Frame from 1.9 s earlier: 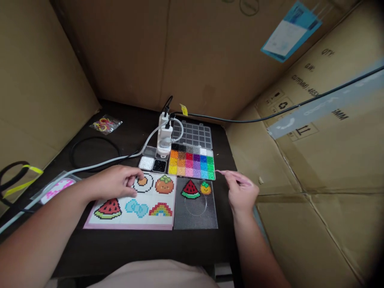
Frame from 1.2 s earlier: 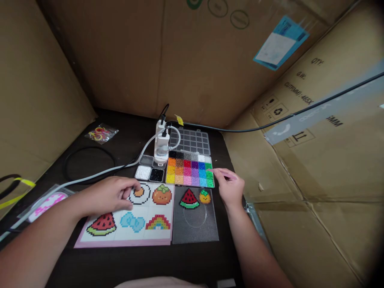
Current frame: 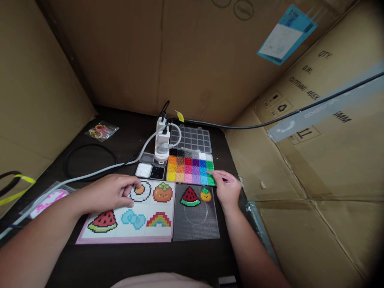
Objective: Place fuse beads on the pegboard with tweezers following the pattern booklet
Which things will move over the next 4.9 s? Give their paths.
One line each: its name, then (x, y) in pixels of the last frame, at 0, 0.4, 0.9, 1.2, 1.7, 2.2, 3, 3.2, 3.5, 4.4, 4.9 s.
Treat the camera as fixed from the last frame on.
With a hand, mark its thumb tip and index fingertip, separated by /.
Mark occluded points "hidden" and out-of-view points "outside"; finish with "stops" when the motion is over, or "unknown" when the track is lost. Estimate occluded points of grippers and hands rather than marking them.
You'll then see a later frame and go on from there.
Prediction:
pink tweezers: (221, 178) (222, 176) (220, 176) (221, 176) (219, 212) (205, 217) (204, 216) (207, 215) (207, 213) (210, 211) (212, 213)
right hand: (214, 171)/(211, 173) (214, 171)/(212, 172) (213, 170)/(211, 171) (214, 170)/(213, 171) (211, 206)/(208, 207) (198, 212)/(195, 213) (197, 211)/(194, 212) (199, 211)/(198, 211) (199, 208)/(201, 207) (201, 204)/(202, 209) (203, 206)/(204, 206)

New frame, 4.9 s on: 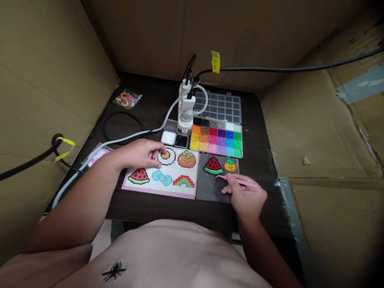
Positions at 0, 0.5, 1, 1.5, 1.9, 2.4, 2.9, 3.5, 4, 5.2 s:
pink tweezers: (237, 181) (234, 181) (235, 181) (235, 182) (236, 182) (236, 182) (233, 182) (231, 182) stops
right hand: (228, 174)/(228, 175) (226, 175)/(227, 176) (227, 176)/(229, 177) (226, 176)/(227, 177) (227, 177)/(228, 178) (227, 177)/(227, 178) (224, 176)/(224, 176) (222, 177)/(221, 179) stops

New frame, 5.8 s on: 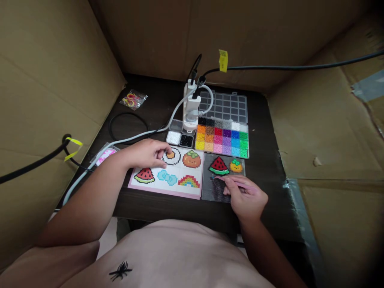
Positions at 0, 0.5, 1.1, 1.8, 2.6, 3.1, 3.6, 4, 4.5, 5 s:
pink tweezers: (234, 182) (233, 183) (234, 182) (235, 183) (235, 181) (234, 182) (290, 151) (260, 146) (258, 149) (258, 149)
right hand: (226, 177)/(225, 179) (226, 177)/(225, 177) (225, 176)/(225, 176) (226, 176)/(226, 176) (226, 175)/(225, 176) (226, 176)/(225, 178) (278, 145)/(275, 146) (253, 138)/(250, 140) (251, 141)/(248, 143) (250, 140)/(248, 143)

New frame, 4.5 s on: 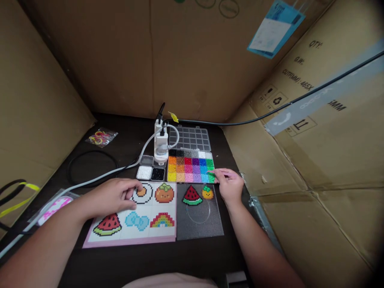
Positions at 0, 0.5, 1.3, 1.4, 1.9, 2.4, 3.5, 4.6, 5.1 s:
pink tweezers: (223, 175) (223, 175) (217, 213) (213, 213) (208, 211) (209, 213) (207, 211) (207, 212) (215, 211)
right hand: (215, 169)/(215, 171) (215, 168)/(214, 170) (209, 209)/(208, 212) (206, 210)/(204, 212) (201, 207)/(200, 207) (202, 208)/(200, 209) (199, 207)/(198, 208) (200, 207)/(198, 209) (210, 204)/(208, 207)

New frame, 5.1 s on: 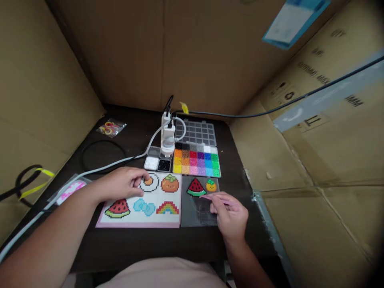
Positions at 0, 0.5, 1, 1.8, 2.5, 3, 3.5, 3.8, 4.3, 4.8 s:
pink tweezers: (219, 201) (230, 165) (227, 164) (227, 166) (227, 167) (234, 171) (226, 202) (217, 204) stops
right hand: (215, 194)/(212, 197) (226, 159)/(225, 160) (221, 159)/(220, 160) (221, 160)/(220, 161) (221, 160)/(221, 161) (227, 166)/(227, 167) (216, 197)/(215, 198) (209, 199)/(207, 201) stops

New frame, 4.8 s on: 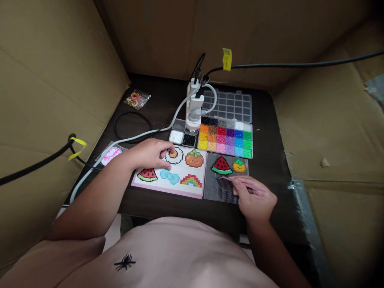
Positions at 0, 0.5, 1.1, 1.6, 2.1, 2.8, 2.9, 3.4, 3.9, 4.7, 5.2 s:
pink tweezers: (245, 184) (242, 182) (240, 183) (287, 147) (263, 146) stops
right hand: (234, 178)/(231, 179) (233, 178)/(230, 180) (233, 178)/(230, 181) (276, 143)/(273, 144) (257, 139)/(254, 141) stops

